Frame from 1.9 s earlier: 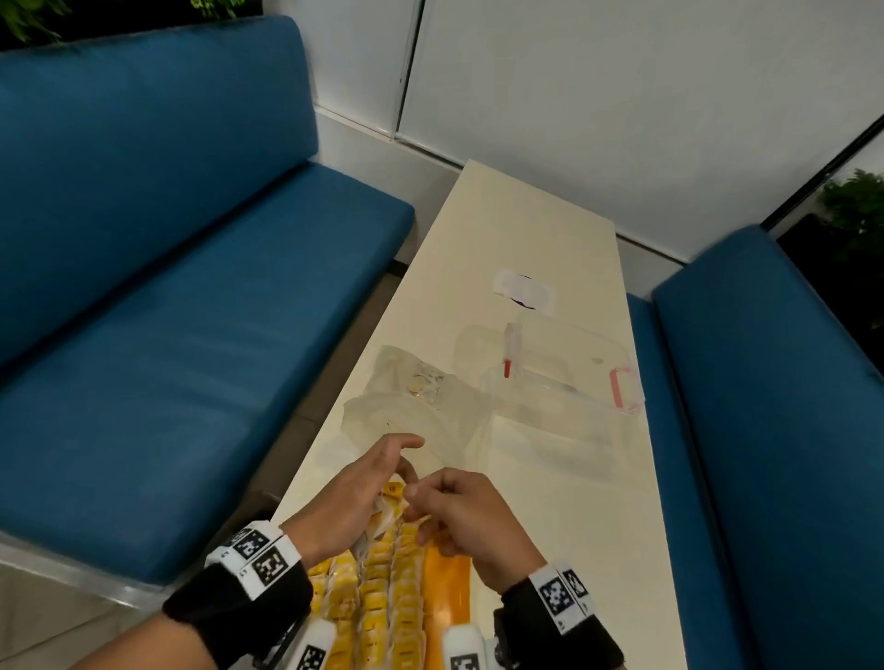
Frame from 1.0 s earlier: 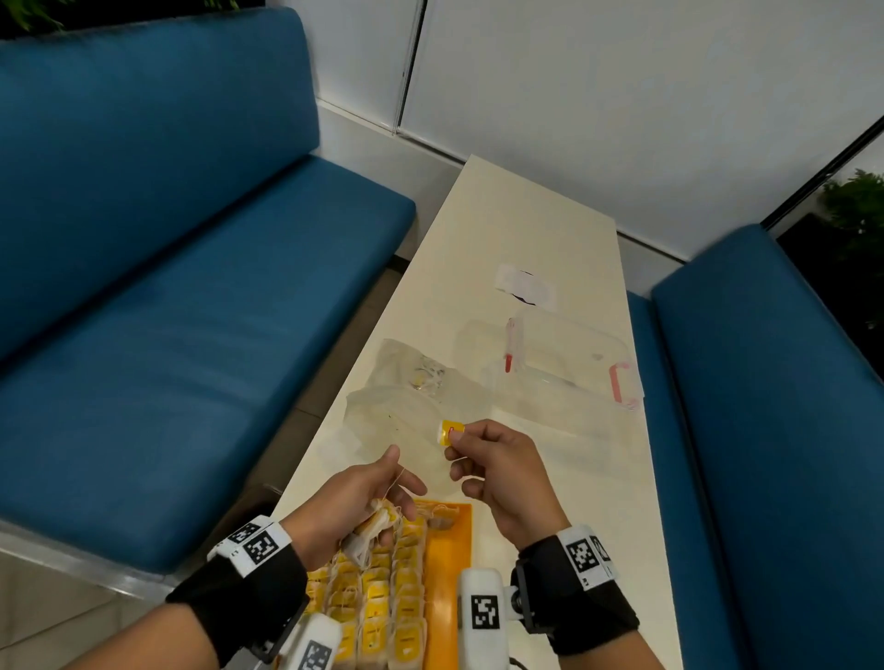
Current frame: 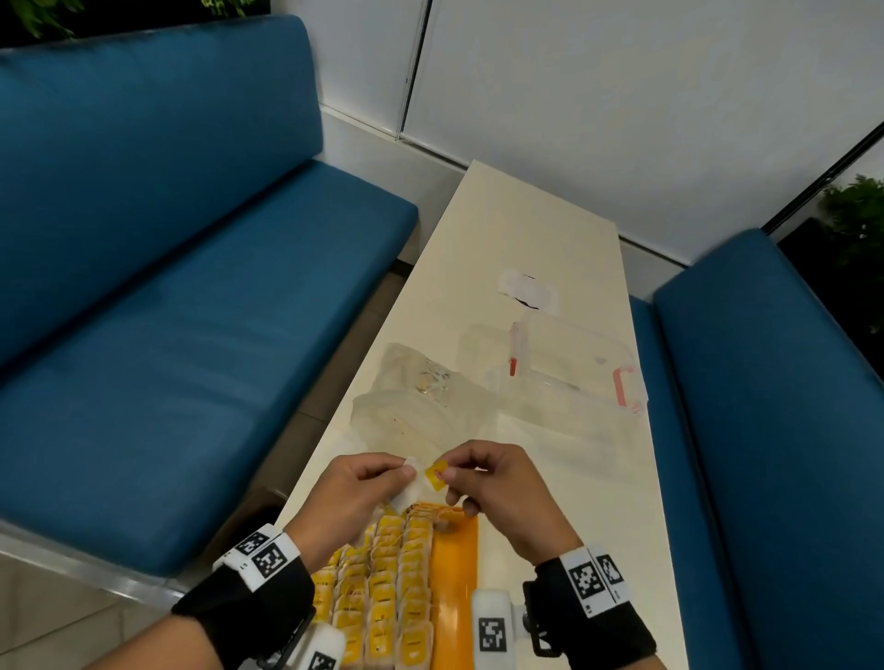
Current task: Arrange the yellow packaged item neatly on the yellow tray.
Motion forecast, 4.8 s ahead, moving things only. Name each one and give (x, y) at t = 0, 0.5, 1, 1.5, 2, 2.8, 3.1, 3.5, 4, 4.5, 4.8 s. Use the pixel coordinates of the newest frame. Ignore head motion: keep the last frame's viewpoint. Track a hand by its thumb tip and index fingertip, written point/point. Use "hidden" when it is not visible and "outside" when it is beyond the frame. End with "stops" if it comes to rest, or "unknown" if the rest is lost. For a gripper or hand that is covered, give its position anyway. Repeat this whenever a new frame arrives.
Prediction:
yellow-tagged tea bag: (428, 478) (430, 479) (455, 518) (449, 526) stops
yellow-tagged tea bag: hidden hidden hidden hidden hidden hidden (396, 465) (396, 467) (389, 487) (420, 472) (421, 491)
bunch of yellow-tagged tea bags: (389, 502) (398, 481) hidden hidden hidden (333, 466) (381, 490) (382, 503) (375, 517) (381, 510) (382, 487)
left hand: (412, 466)/(418, 472) (433, 481)/(437, 487) (391, 458)/(393, 459) (360, 486)/(353, 489) (360, 484)/(355, 488) (335, 398)/(373, 429) (383, 411)/(424, 424) (398, 407)/(432, 428) (385, 416)/(418, 449) (423, 474)/(419, 482) (415, 497)/(407, 493)
right hand: (448, 469)/(442, 471) (441, 472)/(444, 472) (464, 508)/(458, 513) (450, 531)/(449, 534) (456, 522)/(458, 523) (470, 496)/(484, 500) (409, 469)/(412, 481) (393, 476)/(398, 453) (378, 509)/(379, 473) (427, 483)/(426, 456) (438, 483)/(432, 478)

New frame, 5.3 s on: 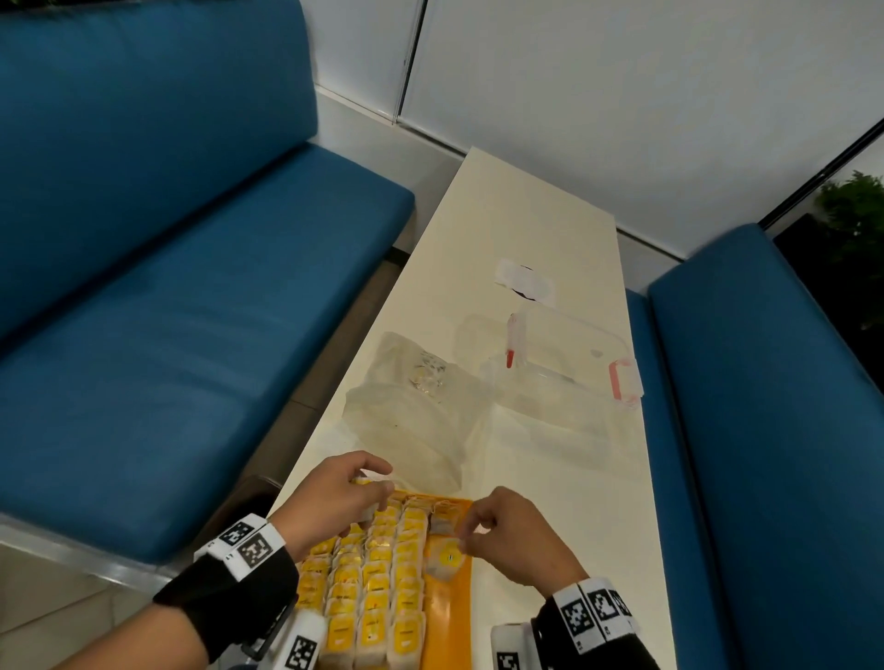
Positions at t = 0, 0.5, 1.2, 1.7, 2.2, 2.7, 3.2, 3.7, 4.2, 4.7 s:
yellow-tagged tea bag: (445, 557) (445, 528) (441, 523) (441, 530) (441, 530) (441, 530) (441, 530) hidden hidden hidden
yellow-tagged tea bag: hidden hidden hidden (389, 495) (410, 498) (435, 496) (448, 582) (439, 541) (439, 545) (440, 549)
bunch of yellow-tagged tea bags: (362, 482) (370, 502) (364, 499) (367, 505) (403, 523) hidden hidden hidden (384, 527) (419, 513)
left hand: (391, 478)/(394, 469) (390, 475)/(395, 479) (386, 463)/(395, 478) (391, 457)/(408, 474) (405, 523)/(429, 479) (425, 497)/(431, 494) (402, 499)/(402, 480) (395, 471)/(402, 481) (382, 439)/(417, 472) (420, 494)/(426, 499)
right hand: (461, 538)/(460, 541) (456, 510)/(449, 517) (454, 501)/(454, 503) (447, 492)/(458, 493) (411, 504)/(410, 491) (444, 487)/(441, 488) (456, 566)/(445, 569) (444, 518)/(443, 520) (404, 518)/(395, 503) (412, 501)/(425, 503)

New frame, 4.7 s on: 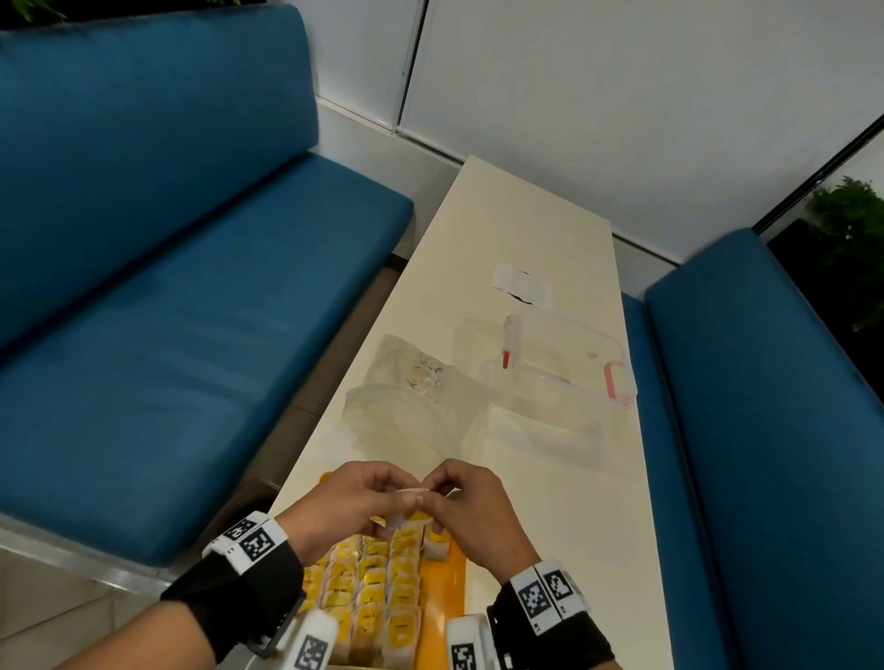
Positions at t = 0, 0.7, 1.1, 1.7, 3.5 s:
bunch of yellow-tagged tea bags: (416, 506) (439, 525) (435, 564) (436, 546) (436, 546)
left hand: (417, 489)/(423, 494) (356, 464)/(356, 456) (330, 482)/(337, 463) (347, 434)/(336, 408) unknown
right hand: (409, 495)/(422, 497) (462, 525)/(448, 528) (454, 550)/(432, 555) (436, 473)/(466, 447) (437, 389)/(433, 369)

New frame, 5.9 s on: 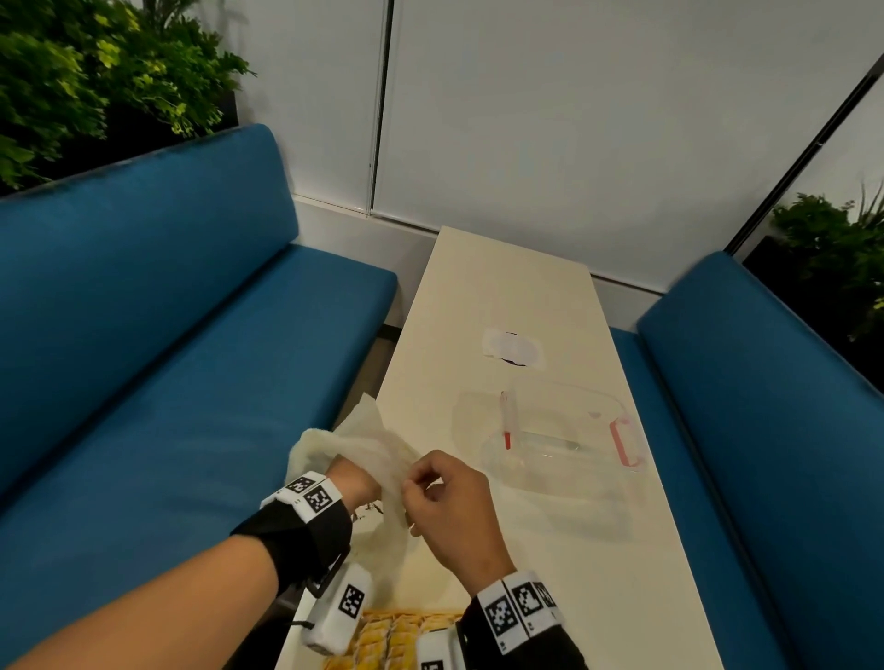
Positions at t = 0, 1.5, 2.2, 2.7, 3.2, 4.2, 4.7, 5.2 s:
translucent plastic bag: (362, 470) (428, 493) (411, 512) stops
yellow-tagged tea bag: hidden hidden (399, 573) (405, 581) (423, 612) outside outside outside
bunch of yellow-tagged tea bags: hidden (374, 573) (377, 607) (379, 607) (345, 618) (362, 635) (379, 632) (390, 630)
left hand: (378, 476)/(387, 473) (373, 522)/(404, 551) (394, 558)/(417, 570) (408, 598)/(412, 589) (376, 603)/(379, 603) (381, 607)/(393, 611) (376, 577)/(412, 607) (398, 595)/(427, 597)
right hand: (404, 487)/(402, 483) (489, 530)/(476, 521) (428, 558)/(415, 553) (426, 577)/(415, 559) (444, 588)/(436, 594) (472, 666)/outside (445, 646)/(454, 624) (392, 645)/(407, 621)

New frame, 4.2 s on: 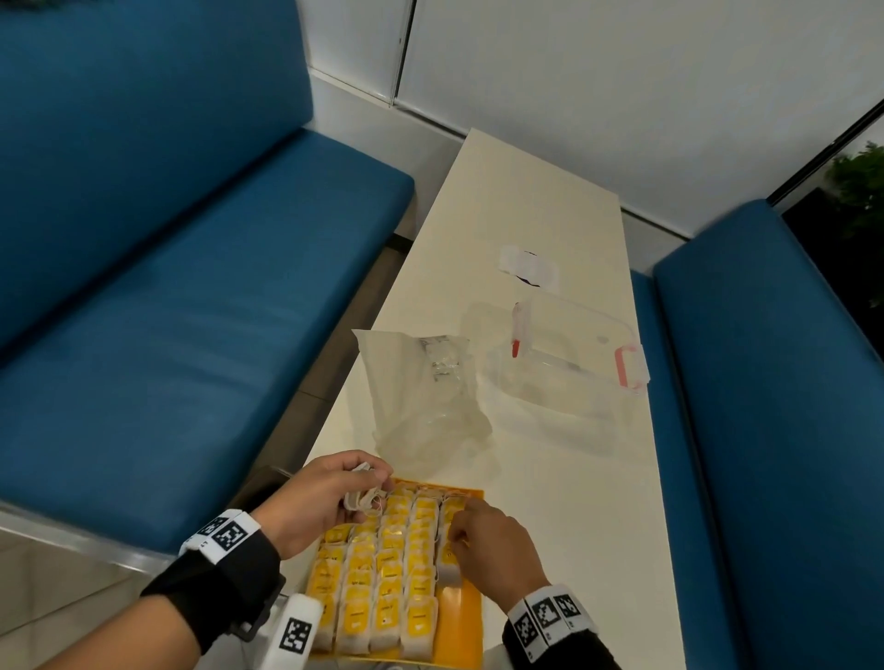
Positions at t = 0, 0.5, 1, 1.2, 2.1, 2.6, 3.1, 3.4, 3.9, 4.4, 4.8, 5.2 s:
yellow-tagged tea bag: hidden hidden (405, 480) (406, 472) (420, 470) (445, 494) (454, 620) (450, 583) stops
yellow-tagged tea bag: hidden hidden hidden hidden hidden hidden hidden hidden hidden (407, 474) (421, 482) (455, 500)
bunch of yellow-tagged tea bags: (365, 492) (380, 490) (391, 490) (392, 494) (384, 497) (366, 503) (368, 513) (369, 514) (370, 508) (395, 500) (385, 497) (374, 502)
left hand: (384, 472)/(394, 477) (382, 446)/(411, 476) (401, 463)/(427, 469) (398, 459)/(425, 463) (406, 475)/(419, 475) (388, 473)/(407, 478) (392, 486)/(406, 483) (391, 487)/(406, 487) (388, 479)/(403, 489) (408, 449)/(426, 474) (416, 479)/(422, 465) (409, 482)/(415, 471)
right hand: (458, 531)/(450, 535) (440, 509)/(449, 494) (394, 500)/(408, 484) (403, 489)/(410, 474) (435, 463)/(432, 461) (459, 477)/(448, 477) (466, 596)/(457, 594) (459, 556)/(447, 559) (450, 542)/(447, 526) (408, 490)/(404, 471) (435, 472)/(431, 474) (464, 480)/(455, 477)

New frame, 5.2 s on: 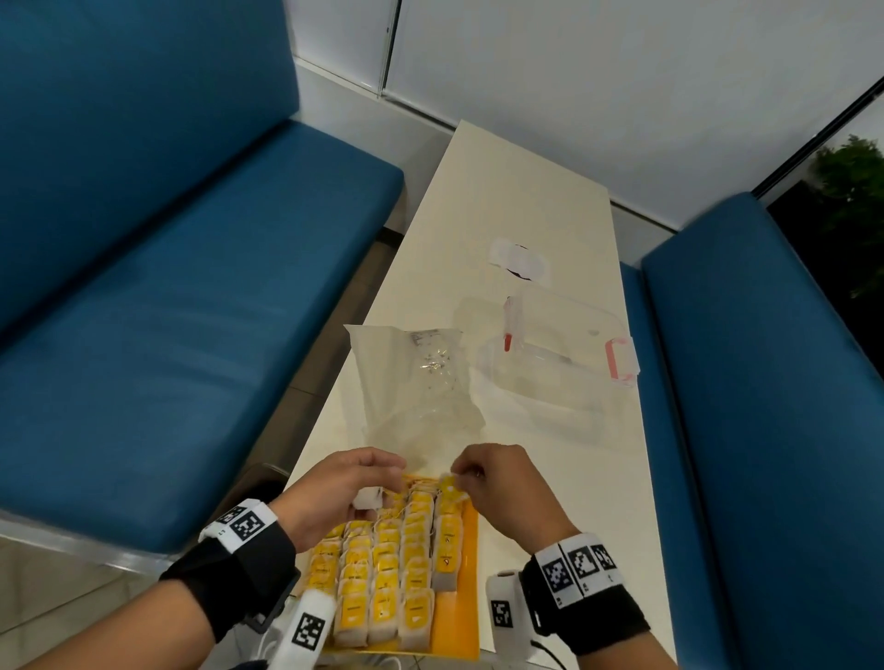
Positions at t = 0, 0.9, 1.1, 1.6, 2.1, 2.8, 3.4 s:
yellow-tagged tea bag: (450, 493) (446, 581) (444, 581) (446, 585) (446, 585) (446, 585) hidden
bunch of yellow-tagged tea bags: (369, 497) (368, 513) (368, 513) (379, 506) (397, 490) (451, 546) (447, 610)
left hand: (404, 476)/(409, 465) (398, 498)/(405, 467) (396, 499)/(406, 469) (392, 487)/(410, 473) (400, 496)/(426, 481) (375, 472)/(376, 476) (344, 476)/(346, 461)
right hand: (459, 474)/(450, 470) (456, 555)/(440, 559) (451, 548)/(441, 552) (447, 524)/(448, 511) (407, 501)/(394, 491) (466, 531)/(457, 543) (460, 574)/(459, 586)

